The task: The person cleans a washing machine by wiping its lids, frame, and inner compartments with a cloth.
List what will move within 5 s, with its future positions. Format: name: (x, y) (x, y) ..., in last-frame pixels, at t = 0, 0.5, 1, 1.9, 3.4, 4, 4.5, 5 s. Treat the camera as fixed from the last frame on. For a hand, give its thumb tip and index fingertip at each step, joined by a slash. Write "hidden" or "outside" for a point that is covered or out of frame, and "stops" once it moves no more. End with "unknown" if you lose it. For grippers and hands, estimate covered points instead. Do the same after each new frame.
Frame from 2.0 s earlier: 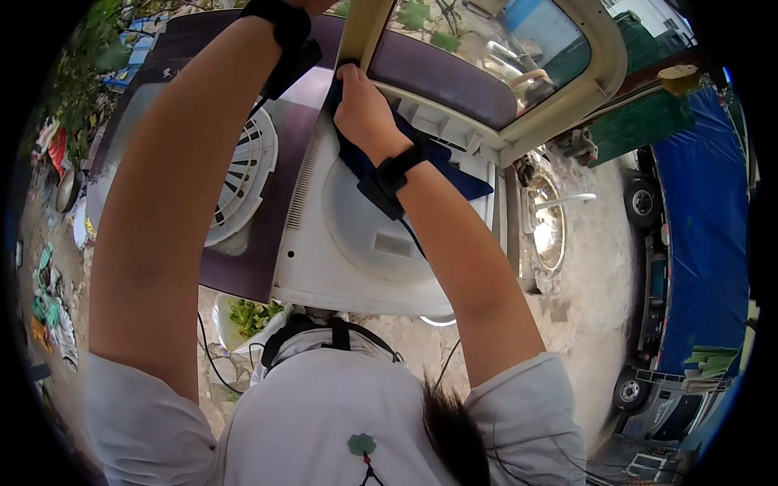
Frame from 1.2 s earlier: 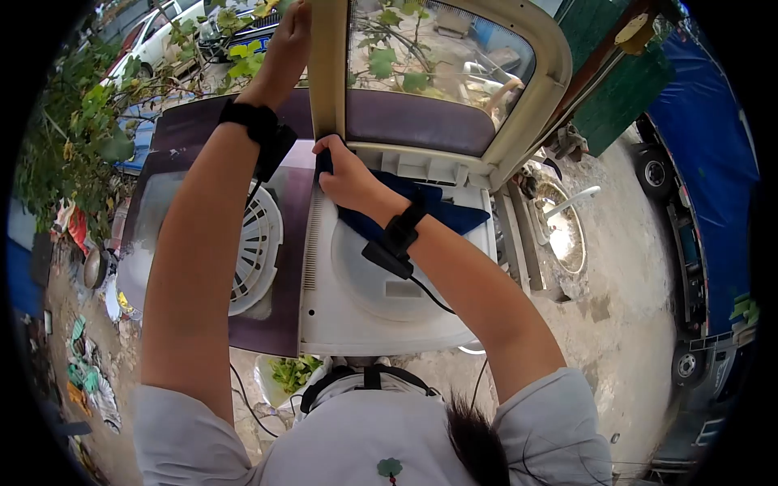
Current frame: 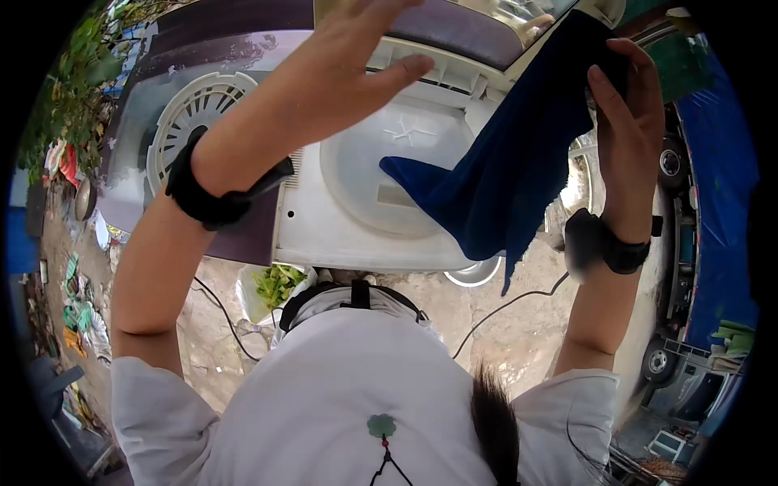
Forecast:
dark blue cloth: (517, 164) (453, 190) (384, 181) (350, 191) (352, 228) (355, 242) (375, 210) (383, 211)
left hand: (433, 59)/(430, 0) (428, 239)/(442, 197) (360, 248)/(353, 208) (327, 267)/(311, 228) (321, 289)/(319, 246) (313, 298)/(310, 258) (301, 281)/(308, 259) (271, 271)/(280, 236)
right hand: (596, 71)/(608, 42) (450, 147)/(459, 111) (322, 105)/(320, 79) (319, 149)/(308, 107) (320, 240)/(299, 218) (321, 220)/(311, 183) (298, 225)/(293, 188) (303, 232)/(296, 218)

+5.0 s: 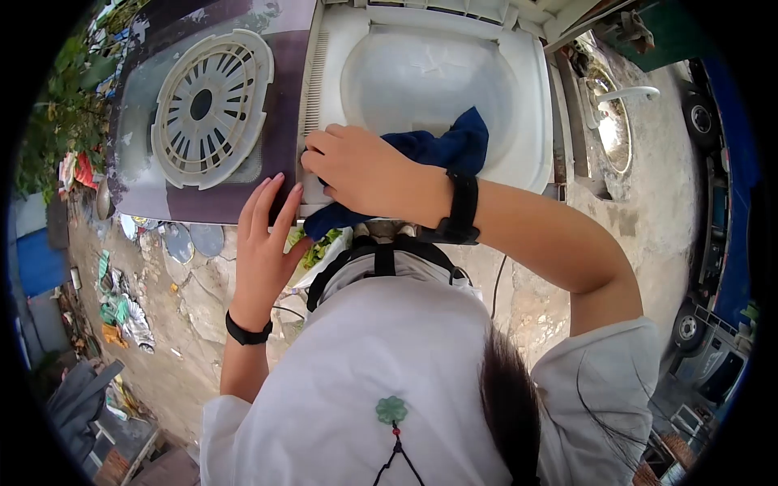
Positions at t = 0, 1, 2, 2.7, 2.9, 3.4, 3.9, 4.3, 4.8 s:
dark blue cloth: (419, 152) (338, 147) (368, 158) (245, 141) (220, 206) (220, 213) (246, 210) (203, 138) (193, 161)
purple washer lid with glass window: (204, 115) (172, 86) (178, 75) (168, 68) (172, 71) (164, 76) (163, 77) (159, 79) (164, 71)
left hand: (297, 230)/(303, 190) (169, 188)/(173, 140) (172, 178)/(177, 123) (152, 161)/(164, 105) (152, 166)/(162, 112) (151, 164)/(164, 111) (165, 172)/(167, 115) (124, 162)/(118, 94) (141, 161)/(129, 84)
right hand: (330, 183)/(319, 168) (274, 23)/(285, 16) (222, 101)/(242, 95) (239, 38)/(215, 94) (178, 100)/(179, 151) (159, 149)/(180, 164) (164, 192)/(179, 196) (296, 51)/(216, 59) (177, 154)/(203, 123)

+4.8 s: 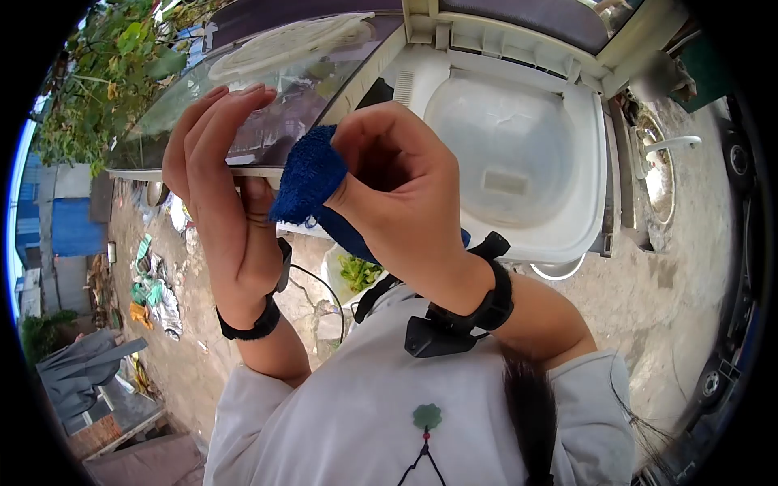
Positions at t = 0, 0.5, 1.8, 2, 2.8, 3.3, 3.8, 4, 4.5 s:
dark blue cloth: (316, 182) (353, 164) (396, 198) (403, 191) (391, 176) (306, 188) (296, 238) (294, 238) (294, 250)
purple washer lid with glass window: (261, 83) (272, 74) (309, 64) (308, 67) (307, 74) (193, 117) (168, 147) (192, 131) (196, 133)
left hand: (266, 171)/(254, 92) (257, 166)/(251, 83) (260, 161)/(271, 95) (264, 167)/(273, 102) (253, 150)/(269, 77) (255, 170)/(236, 108) (247, 177)/(195, 140) (250, 161)/(203, 139) (234, 152)/(192, 133)
right hand: (301, 173)/(329, 150) (320, 110)/(344, 102) (393, 36)/(380, 53) (397, 36)/(391, 57) (387, 47)/(374, 71) (277, 177)/(313, 178) (300, 190)/(304, 162) (313, 194)/(293, 168) (296, 185)/(266, 147)

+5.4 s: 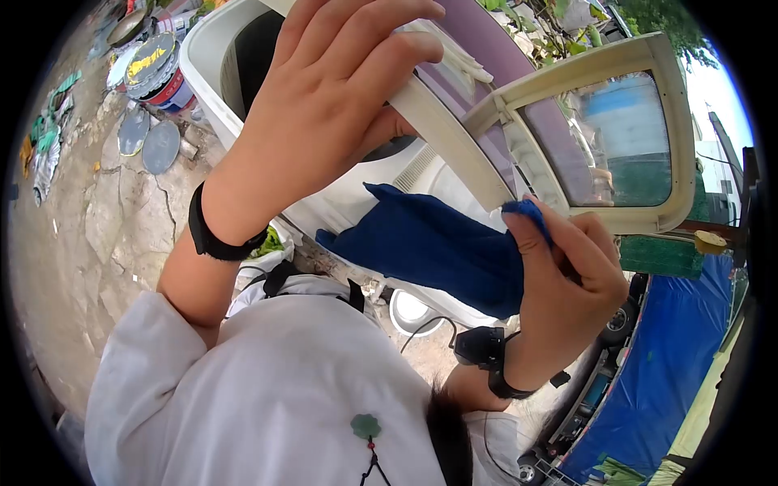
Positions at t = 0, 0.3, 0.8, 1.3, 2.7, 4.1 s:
dark blue cloth: (438, 245) (466, 251) (472, 295) (427, 248) (438, 272) (498, 287)
purple washer lid with glass window: (432, 67) (436, 60) (355, 109) (388, 88) (372, 110) (378, 115)
left hand: (408, 96)/(417, 49) (412, 73)/(419, 32) (333, 144)/(356, 112) (383, 82)/(401, 34) (339, 205)/(339, 140) (441, 299)/(465, 271)
right hand: (511, 223)/(539, 193) (494, 213)/(533, 169) (559, 287)/(555, 281) (379, 232)/(383, 221) (377, 266)/(379, 255) (505, 276)/(517, 256)

